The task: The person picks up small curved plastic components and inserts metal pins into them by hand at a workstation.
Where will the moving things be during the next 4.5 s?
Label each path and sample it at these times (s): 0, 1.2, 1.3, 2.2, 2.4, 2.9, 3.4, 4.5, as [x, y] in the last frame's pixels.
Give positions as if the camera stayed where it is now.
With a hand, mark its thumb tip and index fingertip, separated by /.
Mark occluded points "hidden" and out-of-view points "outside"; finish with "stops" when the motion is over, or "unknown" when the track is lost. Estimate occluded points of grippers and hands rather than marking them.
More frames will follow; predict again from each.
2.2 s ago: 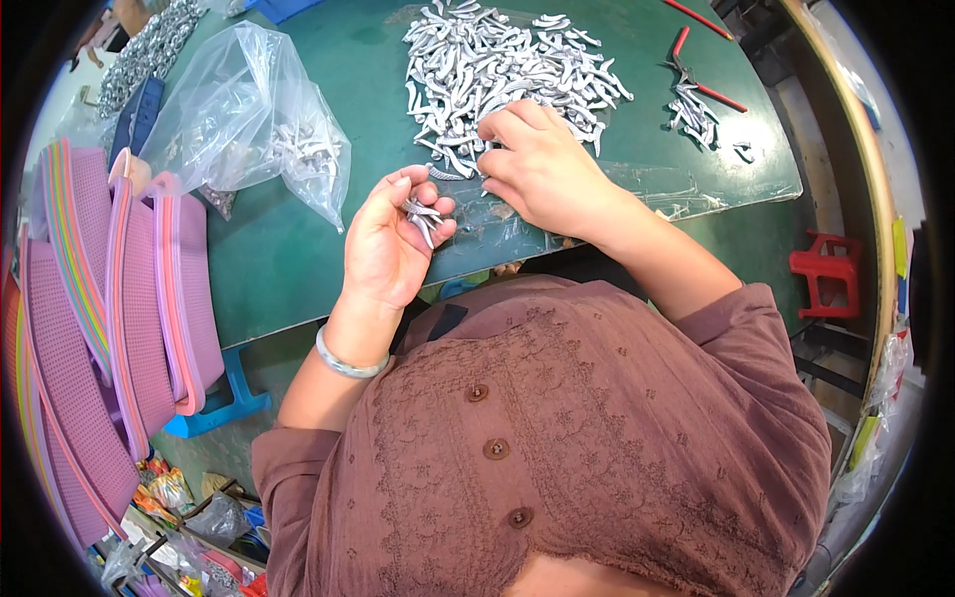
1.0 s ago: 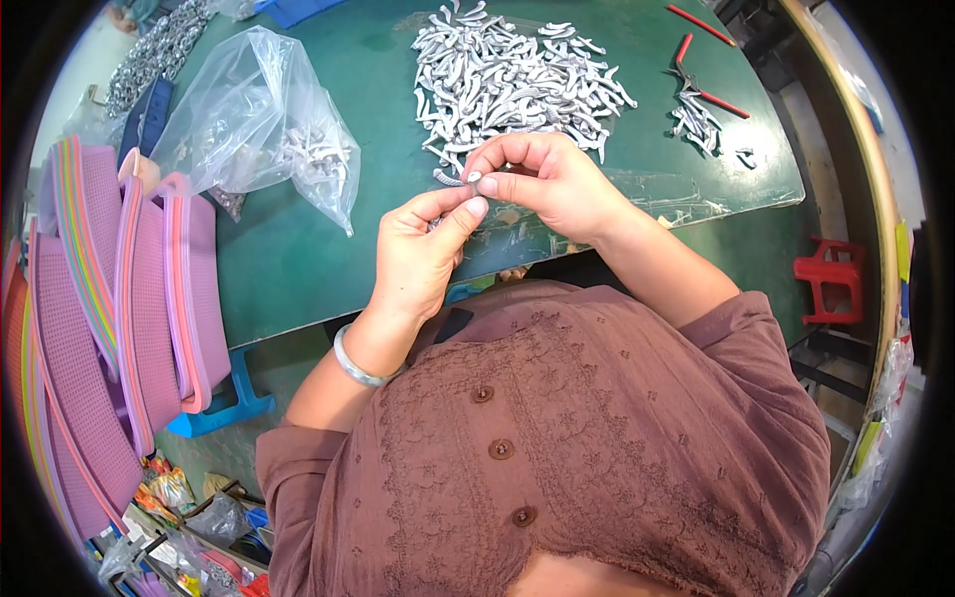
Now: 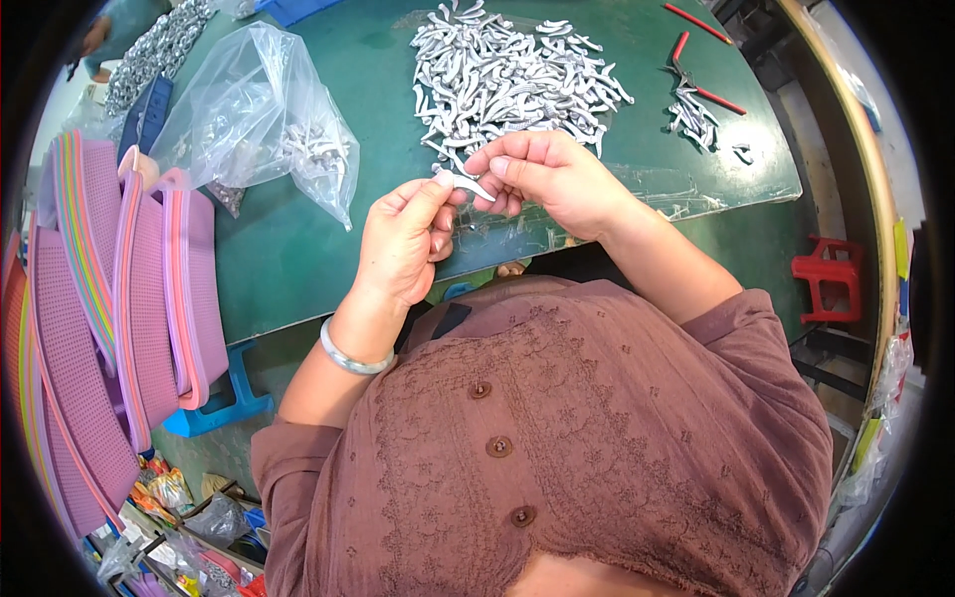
bunch of curved grey plastic pieces: hidden [423, 225] [423, 239] [439, 244] [440, 243] [431, 243] [434, 242] [448, 235]
curved grey plastic piece: hidden hidden hidden [462, 196] [465, 197] [642, 108] hidden hidden
left hand: [442, 176]/[458, 196] [406, 183]/[427, 178] [422, 186]/[436, 183] [445, 183]/[459, 211] [445, 182]/[464, 212] [440, 201]/[462, 197] [439, 198]/[458, 191] [451, 186]/[481, 201]
right hand: [490, 169]/[472, 174] [481, 179]/[482, 166] [477, 178]/[478, 166] [483, 197]/[475, 188] [484, 200]/[471, 187] [657, 121]/[652, 110] [578, 138]/[573, 123] [505, 192]/[492, 180]

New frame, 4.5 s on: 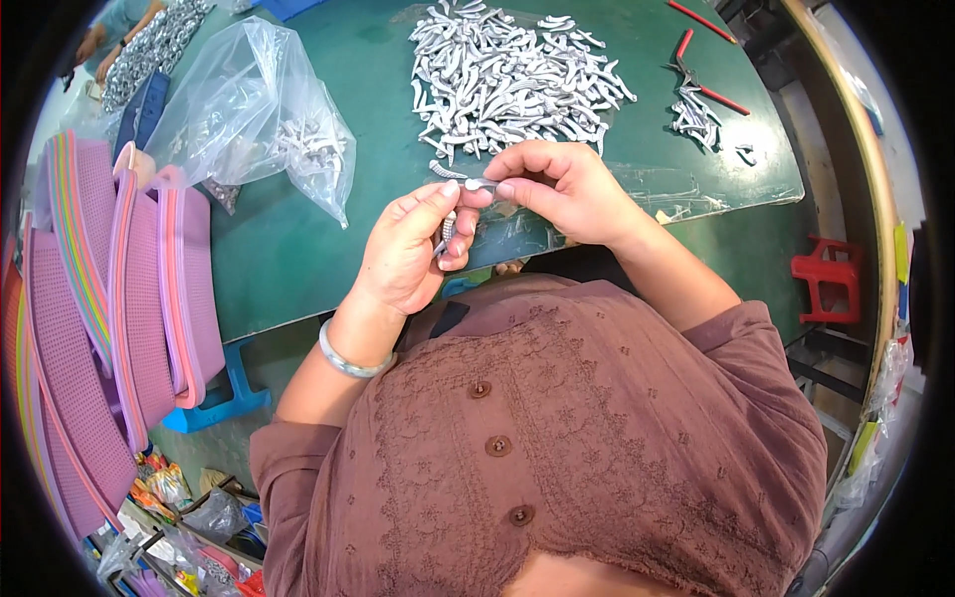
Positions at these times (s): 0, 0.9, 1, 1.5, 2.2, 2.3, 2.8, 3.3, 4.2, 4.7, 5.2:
curved grey plastic piece: [480, 184] [481, 186] [485, 184] [679, 110] hidden hidden hidden hidden hidden hidden hidden
left hand: [450, 184]/[480, 200] [455, 193]/[479, 202] [461, 193]/[482, 201] [441, 192]/[467, 192] [445, 195]/[462, 195] [447, 195]/[464, 195] [441, 193]/[462, 192] [439, 194]/[458, 194] [478, 193]/[491, 198] [473, 190]/[484, 201] [452, 186]/[462, 200]
right hand: [504, 191]/[491, 178] [507, 190]/[496, 177] [513, 188]/[502, 174] [691, 120]/[689, 108] [592, 125]/[588, 119] [594, 125]/[593, 118] [686, 112]/[686, 105] [587, 110]/[585, 107] [514, 179]/[508, 172] [506, 184]/[501, 176] [514, 178]/[494, 169]

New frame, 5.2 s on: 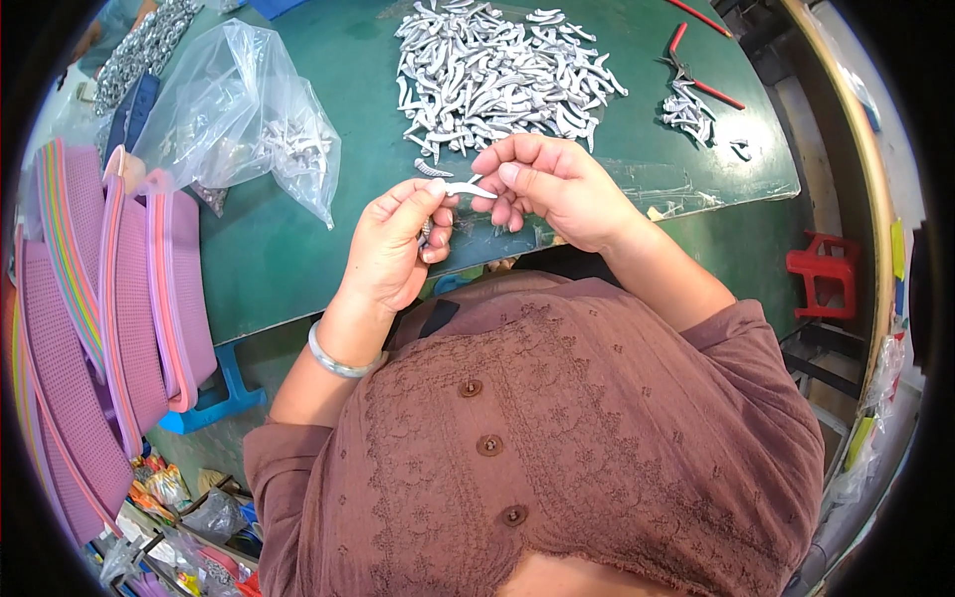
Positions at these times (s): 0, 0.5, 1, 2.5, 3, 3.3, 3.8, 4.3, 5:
bunch of curved grey plastic pieces: [425, 234] [421, 242] [420, 229] [433, 246] [445, 251] [438, 250] [433, 251] [421, 249] [425, 247]
curved grey plastic piece: [469, 190] [465, 187] [437, 202] hidden hidden hidden hidden hidden hidden
left hand: [437, 184]/[448, 198] [437, 191]/[451, 176] [410, 184]/[428, 182] [446, 203]/[459, 197] [461, 196]/[474, 204] [452, 196]/[463, 202] [445, 198]/[460, 201] [432, 192]/[445, 196] [433, 194]/[446, 195]
right hand: [500, 175]/[480, 167] [493, 191]/[479, 165] [560, 139]/[554, 128] [554, 160]/[554, 151] [489, 188]/[480, 185] [488, 196]/[471, 181] [484, 195]/[471, 155] [498, 181]/[483, 169] [488, 194]/[481, 188]

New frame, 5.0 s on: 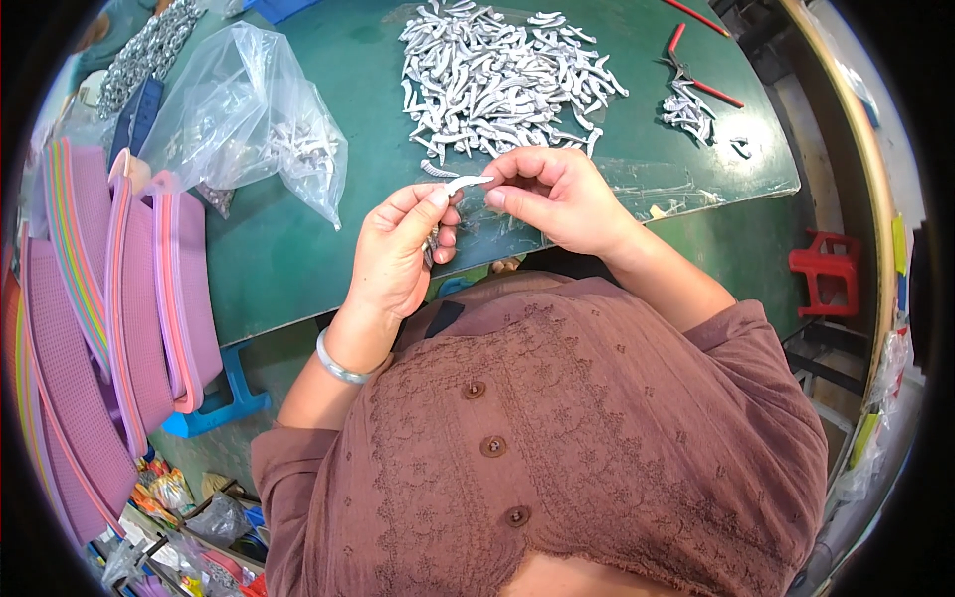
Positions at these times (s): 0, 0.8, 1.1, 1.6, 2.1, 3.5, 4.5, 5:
curved grey plastic piece: [469, 182] [466, 193] [466, 194] [461, 197] [458, 199] hidden hidden hidden
left hand: [439, 194]/[452, 195] [437, 194]/[454, 177] [435, 191]/[453, 177] [427, 194]/[446, 181] [424, 196]/[441, 182] [233, 112]/[236, 107] [442, 179]/[438, 152] [461, 183]/[463, 170]
right hand: [493, 194]/[486, 188] [495, 195]/[488, 186] [492, 200]/[483, 189] [490, 207]/[481, 194] [488, 209]/[478, 196] [494, 126]/[505, 121] [465, 159]/[465, 162] [460, 155]/[454, 158]

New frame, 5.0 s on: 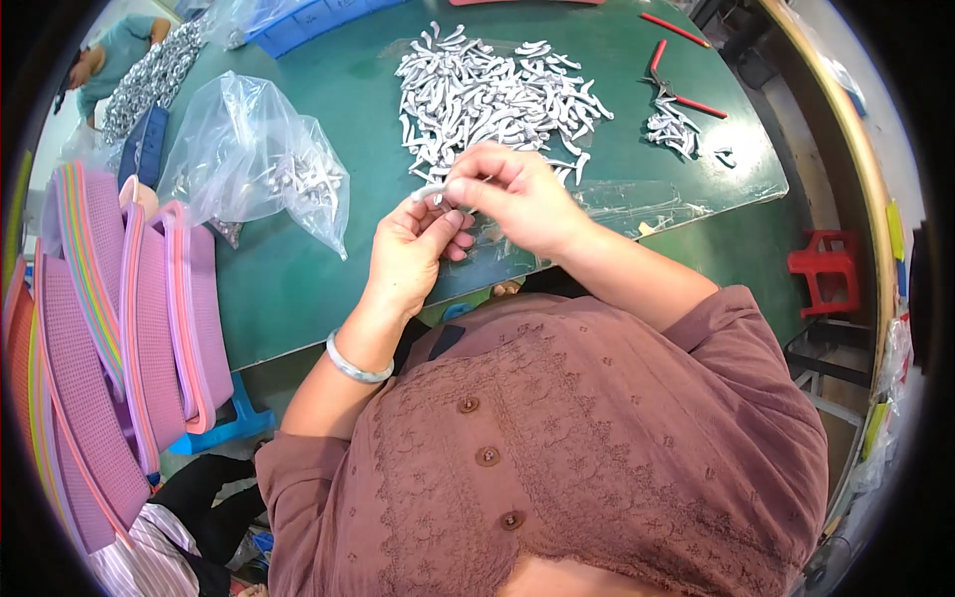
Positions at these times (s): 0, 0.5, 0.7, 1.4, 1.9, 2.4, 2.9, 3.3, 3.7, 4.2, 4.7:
curved grey plastic piece: [430, 191] [434, 207] [431, 198] [417, 202] [412, 214] [413, 220] [415, 224] [415, 227] [404, 229] [312, 203] [409, 196]
left hand: [459, 212]/[461, 199] [440, 207]/[445, 189] [434, 202]/[441, 177] [429, 214]/[435, 185] [420, 223]/[425, 193] [408, 236]/[419, 200] [392, 232]/[403, 217] [391, 235]/[405, 222] [394, 235]/[397, 214] [299, 217]/[300, 190] [406, 207]/[408, 184]
right hand: [456, 187]/[451, 190] [700, 143]/[703, 143] [691, 133]/[696, 125] [453, 225]/[452, 207] [440, 224]/[442, 213] [439, 225]/[443, 215] [442, 230]/[445, 219] [438, 236]/[444, 228] [428, 239]/[431, 235] [369, 214]/[345, 183] [426, 201]/[428, 209]

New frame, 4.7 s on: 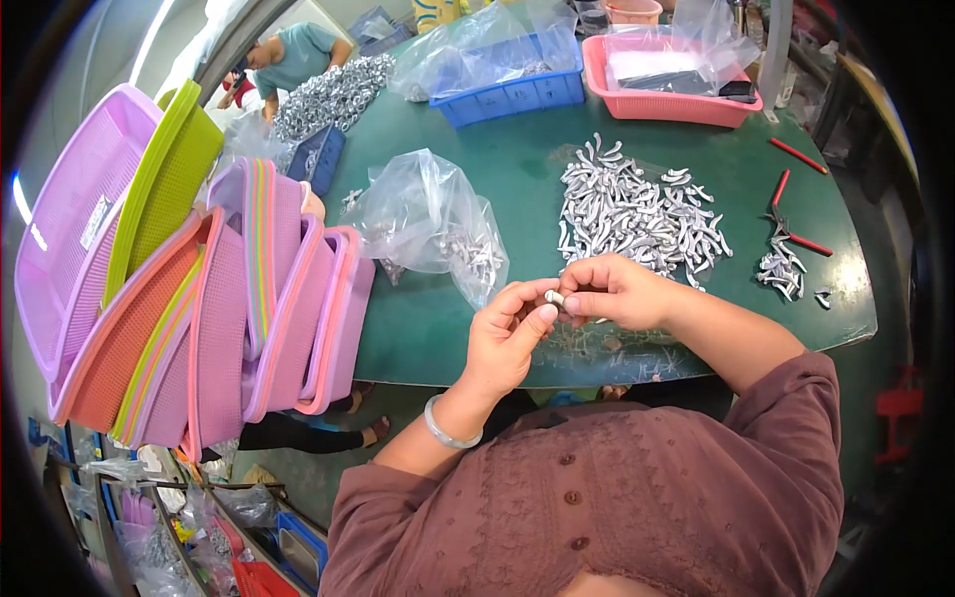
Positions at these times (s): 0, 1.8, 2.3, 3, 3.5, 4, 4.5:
curved grey plastic piece: [555, 298] [548, 312] [549, 313] [546, 316] [547, 313] [670, 262] [763, 285]
left hand: [551, 307]/[557, 288] [533, 316]/[544, 300] [533, 316]/[544, 302] [530, 320]/[541, 305] [522, 317]/[534, 303] [529, 327]/[540, 316] [542, 327]/[555, 318]
right hand: [566, 306]/[566, 311] [560, 311]/[555, 314] [561, 313]/[554, 317] [559, 313]/[551, 314] [562, 301]/[544, 296] [693, 257]/[683, 250] [774, 282]/[770, 277]

